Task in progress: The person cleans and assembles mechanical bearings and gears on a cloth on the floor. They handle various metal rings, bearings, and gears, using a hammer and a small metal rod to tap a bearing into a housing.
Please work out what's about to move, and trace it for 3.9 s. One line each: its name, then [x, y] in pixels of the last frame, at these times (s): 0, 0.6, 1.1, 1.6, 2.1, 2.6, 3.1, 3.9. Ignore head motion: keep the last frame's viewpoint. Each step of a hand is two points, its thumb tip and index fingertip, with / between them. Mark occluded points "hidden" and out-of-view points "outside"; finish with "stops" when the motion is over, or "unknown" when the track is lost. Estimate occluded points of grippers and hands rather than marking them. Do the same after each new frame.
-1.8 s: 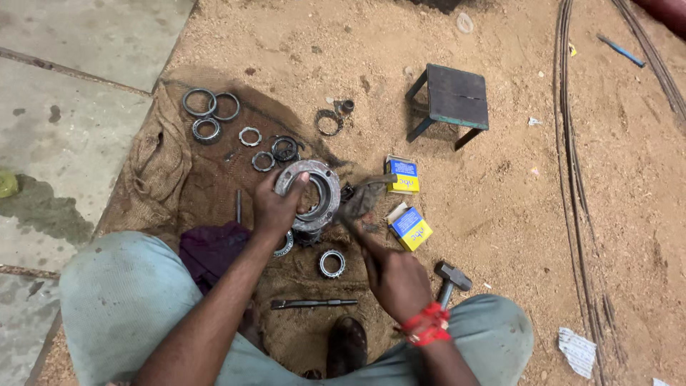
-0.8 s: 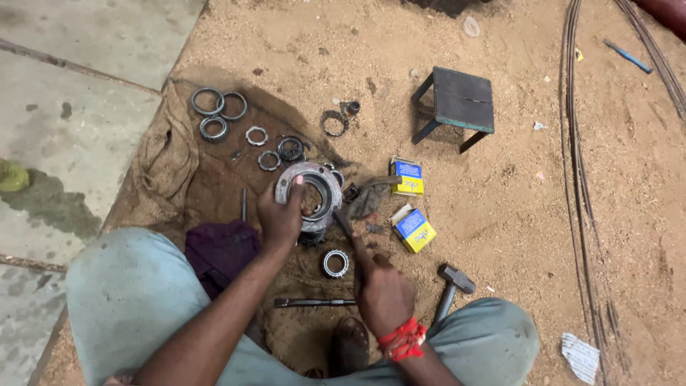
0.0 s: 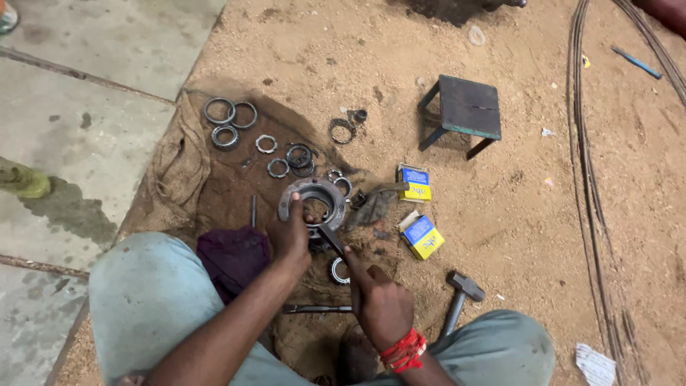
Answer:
round flanged metal bearing housing: [312, 208] [311, 205] [321, 205] [335, 217] [367, 221] [411, 226] [439, 236] [396, 242]
flat metal file: [336, 246] [346, 245] [364, 214] [359, 217] [354, 220] stops
left hand: [297, 194]/[302, 198] [297, 192]/[301, 197] [308, 190]/[313, 196] [327, 204]/[328, 203] [364, 214]/[364, 206] [419, 238]/[409, 211] [449, 251]/[439, 219] [400, 258]/[392, 223]
right hand: [353, 277]/[346, 247] [362, 263]/[359, 242] [366, 236]/[381, 212] [339, 248]/[369, 213] [378, 257]/[392, 240] [400, 262]/[393, 247] [432, 263]/[420, 247] [372, 277]/[375, 256]

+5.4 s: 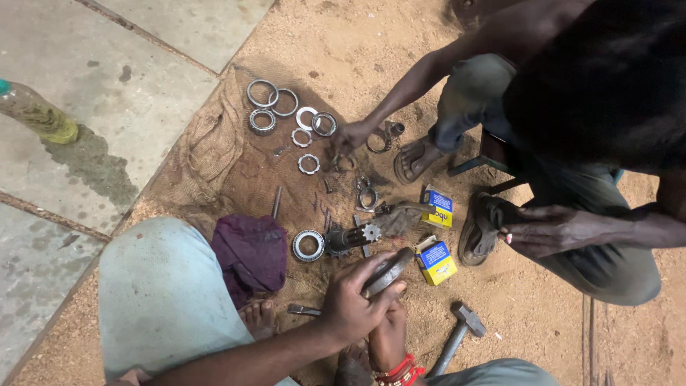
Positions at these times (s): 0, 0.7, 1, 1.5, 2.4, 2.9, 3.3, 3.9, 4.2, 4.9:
round flanged metal bearing housing: [388, 272] [377, 268] [327, 222] [252, 194] [252, 194] [242, 196] [232, 204] [381, 255] [437, 274] [479, 269]
left hand: [401, 286]/[394, 256] [394, 277]/[386, 250] [340, 233]/[323, 209] [289, 221]/[270, 213] [265, 210]/[242, 200] [240, 200]/[200, 211] [219, 209]/[203, 211] [364, 278]/[395, 266] [383, 299]/[385, 284] [373, 290]/[354, 296]
right hand: [372, 297]/[364, 291] [367, 294]/[361, 286] [334, 297]/[337, 296] [324, 306]/[330, 305] [338, 324]/[344, 311] [332, 318]/[340, 306] [338, 306]/[345, 296] [430, 257]/[376, 243] [487, 271]/[448, 244] [542, 279]/[494, 243]

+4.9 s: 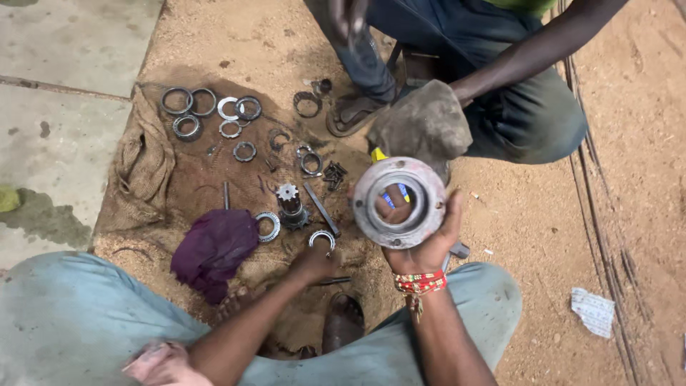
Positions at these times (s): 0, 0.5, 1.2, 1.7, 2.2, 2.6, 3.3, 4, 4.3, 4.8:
round flanged metal bearing housing: [399, 203] [289, 232] [273, 205] [270, 204] [276, 207] [274, 204] stops
thin metal pin: hidden hidden hidden [329, 210] [315, 223] [309, 217] [318, 212] [316, 218] [314, 215] [315, 209]
left hand: [343, 254]/[330, 265] [286, 222]/[286, 214] [269, 185]/[269, 192] [269, 180]/[268, 185] [279, 185]/[272, 194] [277, 183]/[269, 190] [275, 178]/[271, 179] [275, 181]/[271, 180] [275, 187]/[267, 191] [274, 189]/[267, 191]
right hand: [461, 193]/[412, 173] [348, 208]/[302, 211] [344, 212]/[346, 213] [333, 195]/[334, 189] [327, 218]/[330, 212] [312, 222]/[317, 216] [314, 209]/[322, 212] [314, 217]/[325, 222] stops

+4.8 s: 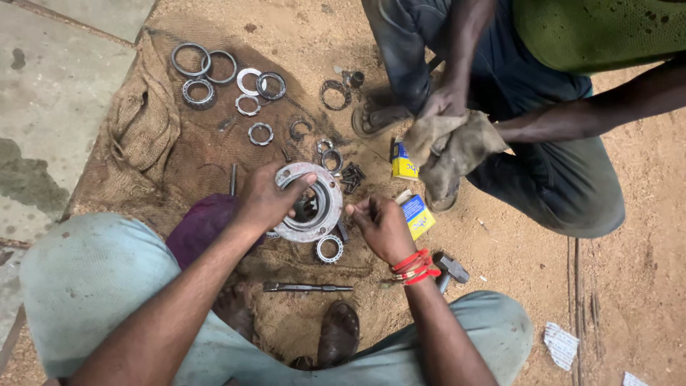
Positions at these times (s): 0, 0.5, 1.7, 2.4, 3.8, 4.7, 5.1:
round flanged metal bearing housing: [305, 202] [304, 205] [311, 205] [309, 195] [309, 189] stops
left hand: [313, 181]/[299, 180] [314, 182]/[300, 181] [320, 181]/[302, 175] [331, 177]/[310, 158] [333, 174]/[306, 152] [333, 176]/[308, 161] [332, 177]/[303, 150]
right hand: [347, 214]/[360, 220] [346, 215]/[359, 222] [348, 209]/[350, 228] [355, 207]/[356, 203] [345, 210]/[349, 216] stops

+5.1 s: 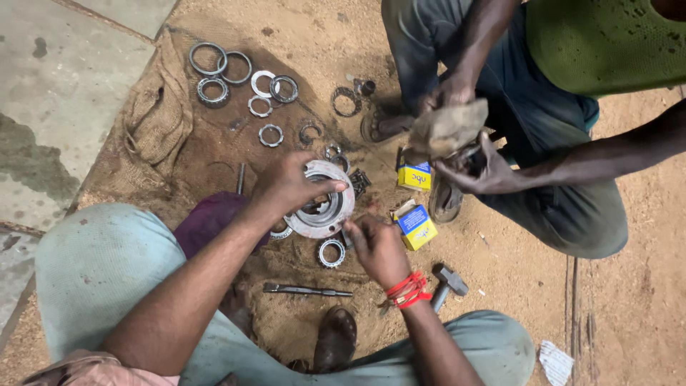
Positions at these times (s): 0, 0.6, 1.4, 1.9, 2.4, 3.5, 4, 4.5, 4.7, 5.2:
thin metal pin: [345, 221] [342, 226] [345, 219] [353, 207] [353, 202] [354, 196] [354, 202] [352, 208] [353, 205] [353, 198]
right hand: [352, 220]/[360, 229] [350, 224]/[360, 232] [349, 221]/[362, 226] [353, 211]/[362, 216] [350, 214]/[362, 222] [357, 207]/[363, 207] [355, 213]/[366, 216] [355, 208]/[373, 215] [355, 208]/[373, 213] [354, 206]/[366, 209]

